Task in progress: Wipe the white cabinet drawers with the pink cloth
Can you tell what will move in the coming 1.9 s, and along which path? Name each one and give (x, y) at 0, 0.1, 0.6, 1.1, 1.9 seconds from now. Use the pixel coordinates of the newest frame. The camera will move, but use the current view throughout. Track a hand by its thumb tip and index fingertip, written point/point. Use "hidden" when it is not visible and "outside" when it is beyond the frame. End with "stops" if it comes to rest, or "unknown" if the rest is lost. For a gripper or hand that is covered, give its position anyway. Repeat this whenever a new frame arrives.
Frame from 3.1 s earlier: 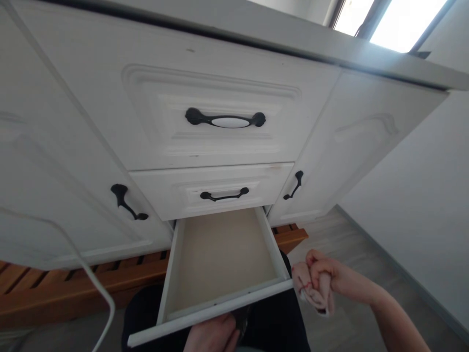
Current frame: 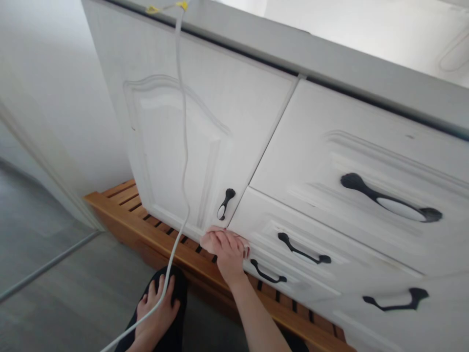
pink cloth: (218, 241) (219, 245) (284, 283) (267, 272) (216, 250)
right hand: (217, 245)/(211, 234) (214, 250)/(208, 240) (289, 286)/(278, 275) (275, 279)/(267, 265) (213, 258)/(210, 252)

